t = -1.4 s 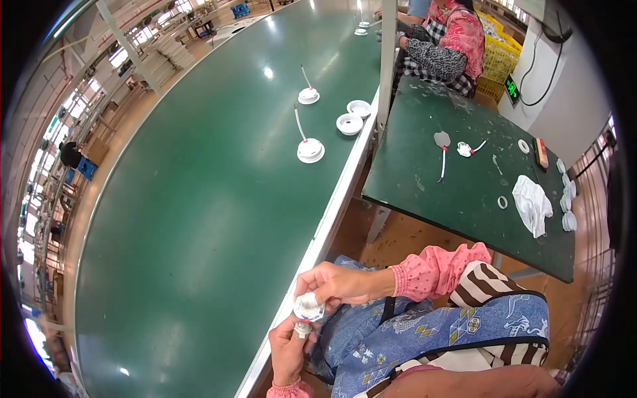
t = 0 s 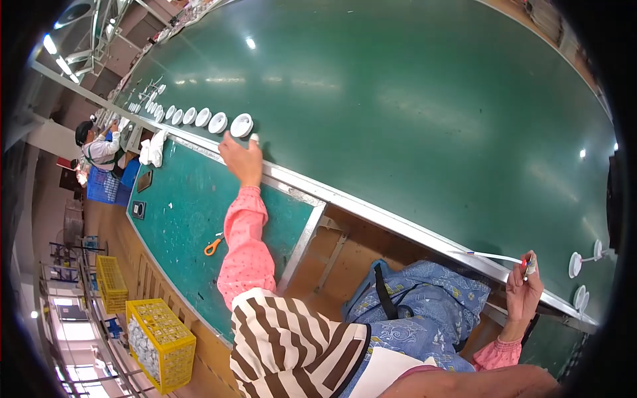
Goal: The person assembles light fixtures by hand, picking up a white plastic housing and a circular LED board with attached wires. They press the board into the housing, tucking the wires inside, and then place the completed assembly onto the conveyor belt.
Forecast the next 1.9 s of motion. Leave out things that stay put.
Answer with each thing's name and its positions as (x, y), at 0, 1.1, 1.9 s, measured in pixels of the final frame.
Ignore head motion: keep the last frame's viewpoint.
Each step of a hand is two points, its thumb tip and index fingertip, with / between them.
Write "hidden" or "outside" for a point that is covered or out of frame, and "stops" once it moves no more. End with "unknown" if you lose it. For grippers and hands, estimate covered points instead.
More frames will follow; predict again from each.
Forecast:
circular LED board with white wire: (526, 267) (552, 285) (531, 300)
round white plastic housing: (242, 125) (242, 125) (457, 242)
left hand: (252, 138)/(230, 129) (474, 222)/(498, 184) (487, 260)/(522, 236)
right hand: (529, 272)/(530, 250) (558, 285)/(560, 273) (537, 299)/(541, 292)

